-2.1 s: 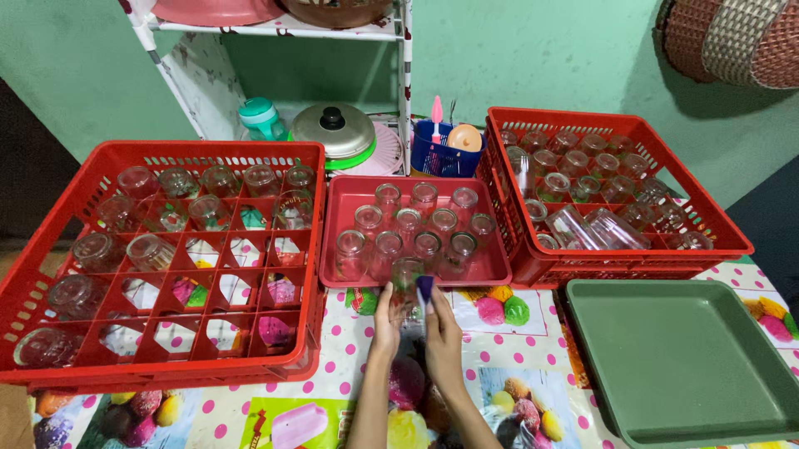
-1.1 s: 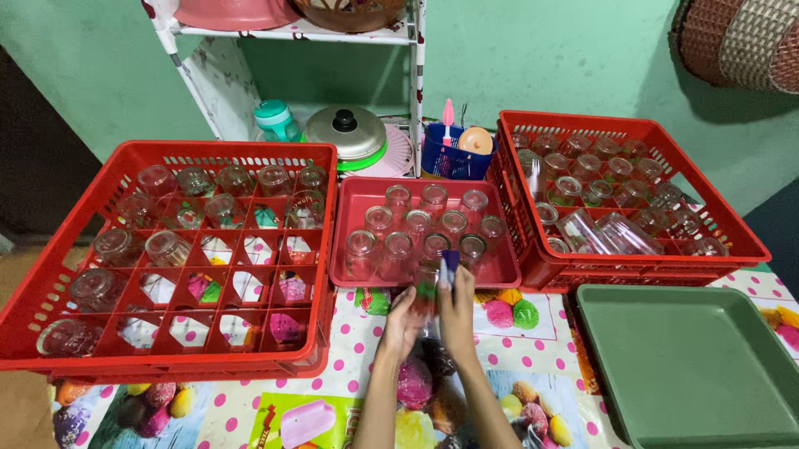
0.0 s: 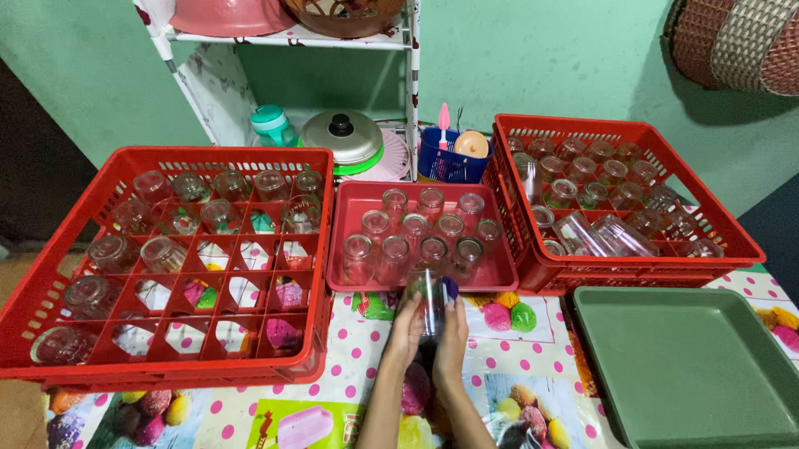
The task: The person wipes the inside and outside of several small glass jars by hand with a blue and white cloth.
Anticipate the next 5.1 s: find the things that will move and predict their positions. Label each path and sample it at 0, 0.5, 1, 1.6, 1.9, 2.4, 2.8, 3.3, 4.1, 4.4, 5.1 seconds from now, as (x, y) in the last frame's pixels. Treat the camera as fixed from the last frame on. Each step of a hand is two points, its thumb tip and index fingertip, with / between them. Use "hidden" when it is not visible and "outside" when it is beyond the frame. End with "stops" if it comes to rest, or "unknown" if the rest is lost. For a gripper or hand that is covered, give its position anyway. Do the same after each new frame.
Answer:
clear glass jar with red and green print: (428, 306) (418, 286) (437, 304) (438, 302) (437, 301) (415, 298) (403, 292) (427, 320) (436, 334) (429, 307) (431, 310)
blue and white cloth: (449, 292) (449, 309) (436, 308) (434, 304) (434, 308) (422, 330) (458, 308) (435, 284) (452, 297) (446, 289) (453, 297)
left hand: (416, 294)/(426, 283) (406, 288)/(437, 284) (431, 301)/(450, 300) (434, 298)/(445, 303) (432, 298)/(449, 306) (401, 290)/(426, 292) (367, 287)/(401, 276) (415, 292)/(426, 285) (426, 304)/(440, 301) (412, 295)/(422, 286) (410, 292)/(427, 297)
right hand: (452, 307)/(448, 292) (434, 324)/(454, 303) (407, 329)/(442, 292) (404, 322)/(433, 293) (412, 329)/(432, 299) (430, 331)/(422, 314) (464, 312)/(459, 297) (436, 291)/(437, 279) (470, 288)/(451, 286) (449, 299)/(448, 289) (455, 302)/(452, 285)

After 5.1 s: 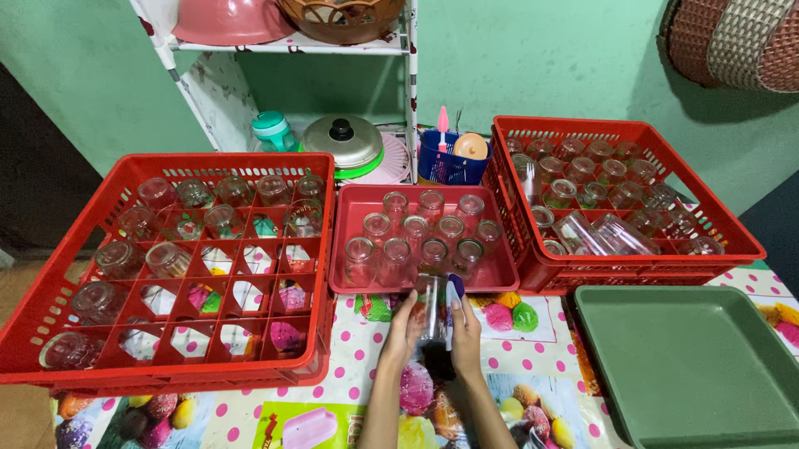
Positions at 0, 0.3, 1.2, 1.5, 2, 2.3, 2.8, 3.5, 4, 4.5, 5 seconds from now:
clear glass jar with red and green print: (432, 312) (426, 303) (386, 296) (407, 297) (436, 303) (436, 302) (426, 295) (438, 326) (431, 313) (442, 331) (415, 321)
blue and white cloth: (453, 299) (431, 312) (416, 308) (412, 325) (444, 323) (433, 315) (440, 324) (456, 297) (432, 313) (476, 316) (455, 319)
left hand: (411, 295)/(428, 300) (407, 298)/(426, 295) (384, 293)/(392, 294) (399, 290)/(405, 286) (427, 300)/(438, 292) (434, 298)/(438, 289) (384, 290)/(422, 279) (431, 310)/(442, 313) (418, 300)/(435, 295) (428, 313)/(432, 306) (364, 290)/(427, 303)
right hand: (455, 304)/(452, 287) (431, 326)/(427, 303) (416, 330)/(417, 306) (396, 336)/(404, 317) (463, 317)/(449, 308) (415, 331)/(431, 303) (435, 325)/(430, 311) (448, 313)/(454, 295) (436, 321)/(435, 306) (492, 303)/(476, 297) (438, 333)/(436, 320)

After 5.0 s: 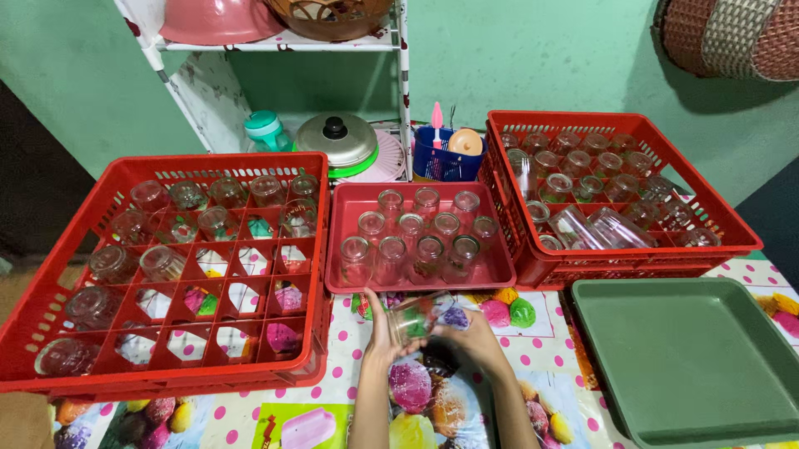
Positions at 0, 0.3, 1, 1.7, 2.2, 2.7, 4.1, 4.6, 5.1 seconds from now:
clear glass jar with red and green print: (413, 319) (427, 297) (419, 295) (420, 299) (434, 302) (421, 289) (437, 336) (415, 322) (417, 320)
blue and white cloth: (453, 317) (463, 314) (429, 321) (419, 331) (443, 324) (446, 316) (460, 312) (426, 319) (432, 303)
left hand: (361, 289)/(425, 301) (392, 296)/(428, 305) (411, 307)/(422, 298) (410, 295)/(426, 299) (420, 312)/(439, 310) (415, 298)/(419, 282) (423, 312)/(429, 316) (402, 299)/(424, 299) (404, 298)/(426, 298)
right hand: (436, 331)/(434, 318) (463, 308)/(454, 307) (401, 333)/(402, 312) (398, 342)/(418, 309) (464, 310)/(439, 303) (455, 305)/(442, 299) (462, 324)/(447, 298) (425, 328)/(424, 309) (426, 323)/(429, 302)

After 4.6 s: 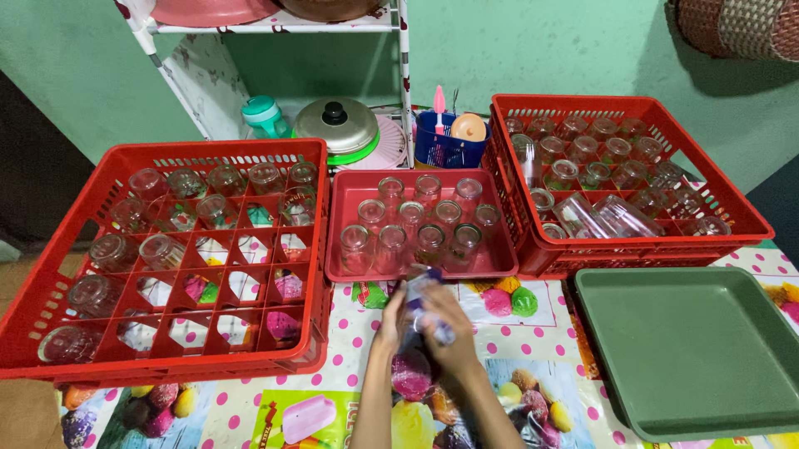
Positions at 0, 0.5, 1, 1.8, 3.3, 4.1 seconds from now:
clear glass jar with red and green print: (413, 312) (415, 310) (418, 295) (421, 291) (435, 302) (418, 304)
blue and white cloth: (424, 309) (430, 294) (427, 295) (419, 317) (441, 326) (449, 315)
left hand: (400, 288)/(423, 288) (402, 287)/(425, 287) (401, 285)/(426, 287) (397, 284)/(421, 289) (423, 301)/(446, 303) (366, 289)/(408, 286)
right hand: (423, 319)/(422, 300) (424, 313)/(427, 292) (420, 310)/(421, 285) (416, 342)/(411, 327) (463, 314)/(449, 307) (430, 325)/(432, 311)

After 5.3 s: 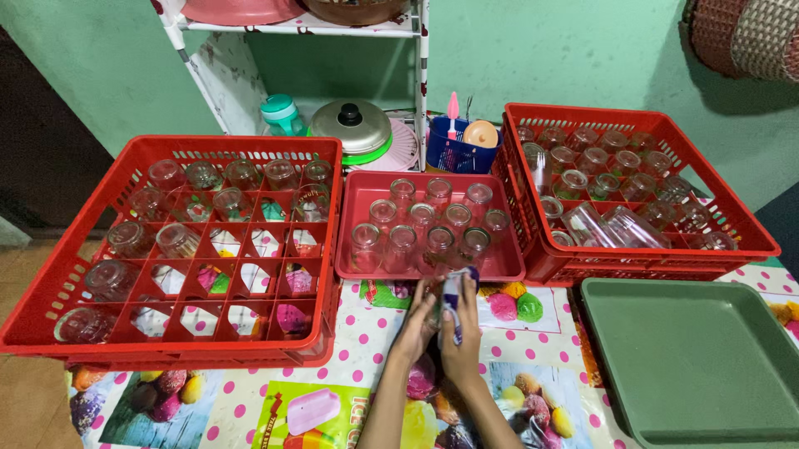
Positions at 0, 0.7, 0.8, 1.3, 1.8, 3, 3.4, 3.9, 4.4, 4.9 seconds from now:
clear glass jar with red and green print: (441, 306) (441, 310) (443, 313) (440, 305) (429, 291) (422, 284) (426, 288) (447, 324) (437, 321) (440, 322)
blue and white cloth: (457, 296) (460, 291) (469, 294) (477, 306) (426, 325) (446, 324) (451, 303) (471, 302) (451, 296) (457, 295)
left hand: (430, 297)/(429, 278) (433, 307)/(435, 283) (435, 308)/(434, 287) (389, 284)/(435, 280) (419, 294)/(425, 289) (400, 282)/(416, 274) (406, 285)/(430, 283) (433, 301)/(443, 305) (423, 299)/(439, 297) (423, 302)/(441, 300)
right hand: (449, 312)/(459, 283) (449, 311)/(458, 281) (462, 302)/(473, 279) (464, 305)/(462, 300) (401, 350)/(415, 337) (476, 308)/(452, 305) (462, 306)/(457, 306) (485, 302)/(463, 302) (447, 316)/(446, 292) (454, 309)/(451, 288)

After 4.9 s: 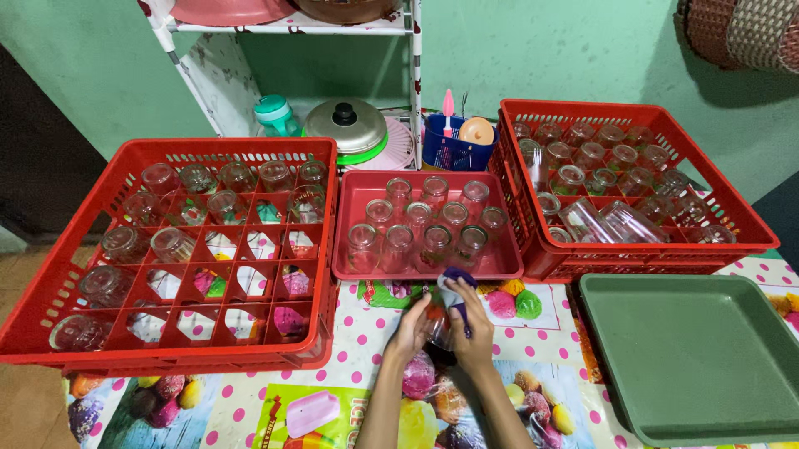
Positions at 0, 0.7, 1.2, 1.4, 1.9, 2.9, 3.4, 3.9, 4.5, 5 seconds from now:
clear glass jar with red and green print: (439, 319) (440, 317) (428, 307) (438, 308) (435, 312) (441, 300) (404, 287) (416, 284) (440, 300) (428, 293)
blue and white cloth: (456, 292) (457, 285) (431, 298) (463, 289) (450, 278) (466, 301) (426, 341) (430, 321) (428, 322) (420, 323)
left hand: (422, 299)/(440, 296) (424, 296)/(441, 291) (411, 292)/(432, 290) (416, 289)/(434, 286) (431, 296)/(444, 291) (433, 308)/(438, 292) (386, 292)/(411, 280) (406, 294)/(415, 281) (426, 290)/(454, 308) (406, 292)/(437, 298)
right hand: (452, 306)/(450, 285) (453, 302)/(457, 277) (433, 316)/(428, 296) (460, 301)/(456, 289) (442, 309)/(444, 282) (447, 322)/(448, 294) (425, 325)/(419, 325) (430, 326)/(431, 301) (425, 332)/(431, 305) (415, 336)/(425, 295)

